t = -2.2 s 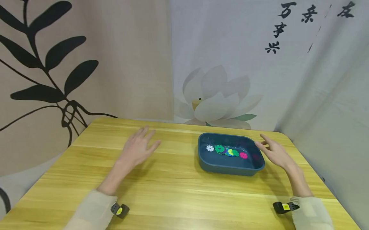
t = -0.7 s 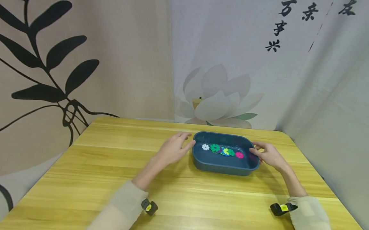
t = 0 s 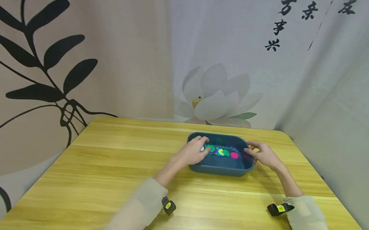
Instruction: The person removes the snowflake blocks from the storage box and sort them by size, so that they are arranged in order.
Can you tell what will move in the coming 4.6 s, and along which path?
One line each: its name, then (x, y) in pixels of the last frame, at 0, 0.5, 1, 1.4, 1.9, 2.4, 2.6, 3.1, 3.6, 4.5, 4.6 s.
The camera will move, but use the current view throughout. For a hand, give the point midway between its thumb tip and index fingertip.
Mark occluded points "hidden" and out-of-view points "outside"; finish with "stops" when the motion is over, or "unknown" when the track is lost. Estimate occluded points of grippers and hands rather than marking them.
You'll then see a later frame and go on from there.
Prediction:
dark green snowflake block: (211, 149) (210, 149) (210, 150) (210, 146) (211, 142) (210, 140) (206, 139) (192, 136) (180, 136) (178, 146) (178, 146)
left hand: (207, 145) (209, 146) (208, 150) (207, 146) (208, 141) (207, 138) (203, 136) (189, 134) (178, 135) (174, 144) (174, 144)

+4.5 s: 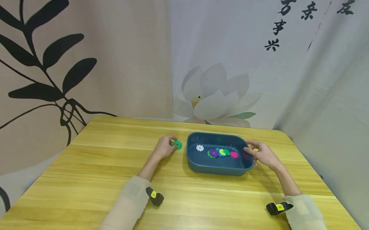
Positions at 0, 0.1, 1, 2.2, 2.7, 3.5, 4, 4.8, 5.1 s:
purple snowflake block: (214, 153) (214, 153) (214, 153) (214, 153) (214, 153) (216, 153) (217, 152) (204, 137) (193, 134)
left hand: (174, 143) (174, 144) (179, 136) (208, 144) (213, 145) (212, 152) (213, 151) (199, 133) (189, 130)

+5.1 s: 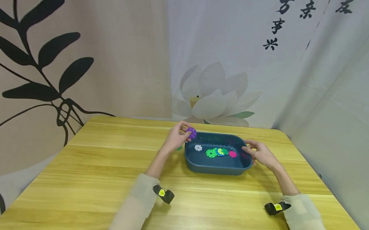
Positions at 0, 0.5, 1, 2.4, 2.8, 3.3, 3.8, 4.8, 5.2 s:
purple snowflake block: (191, 134) (175, 134) (167, 141) (168, 146) stops
left hand: (187, 130) (172, 132) (164, 139) (165, 139) (175, 135) (192, 137) (206, 144) (210, 153) (210, 155)

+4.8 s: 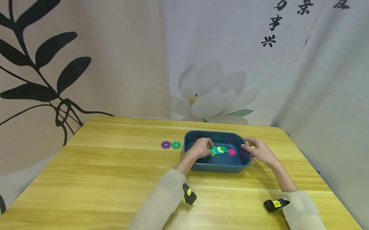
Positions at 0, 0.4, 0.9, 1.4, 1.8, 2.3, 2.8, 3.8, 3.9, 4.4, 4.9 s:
light green snowflake block: (213, 151) (212, 152) (214, 149) (208, 141) (196, 135) (181, 133) (166, 134) (155, 140) (155, 141) (155, 142) (156, 145)
left hand: (209, 151) (209, 153) (212, 147) (206, 139) (194, 133) (179, 130) (163, 131) (153, 137) stops

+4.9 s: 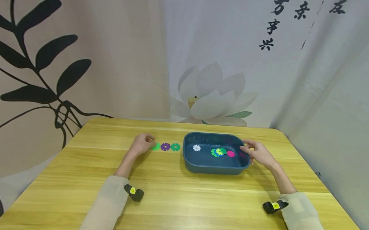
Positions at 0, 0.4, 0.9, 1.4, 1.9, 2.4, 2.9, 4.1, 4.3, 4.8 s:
light green snowflake block: (216, 153) (216, 153) (216, 153) (216, 153) (216, 153) (216, 153) (217, 153) (211, 145) (210, 143) (200, 139)
left hand: (152, 141) (159, 135) (178, 133) (195, 136) (208, 143) (214, 147) (214, 152) (207, 142) (206, 140) (195, 136)

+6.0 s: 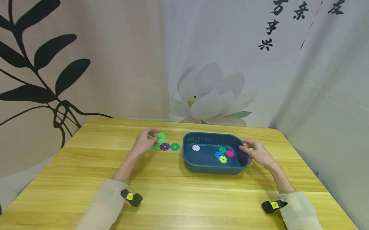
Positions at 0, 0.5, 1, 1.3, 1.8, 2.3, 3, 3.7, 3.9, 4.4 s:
light green snowflake block: (161, 138) (146, 141) (144, 144) stops
left hand: (156, 135) (142, 138) (139, 142) (140, 143) (142, 139) (158, 138) (186, 139) (211, 147) (215, 149) (216, 153)

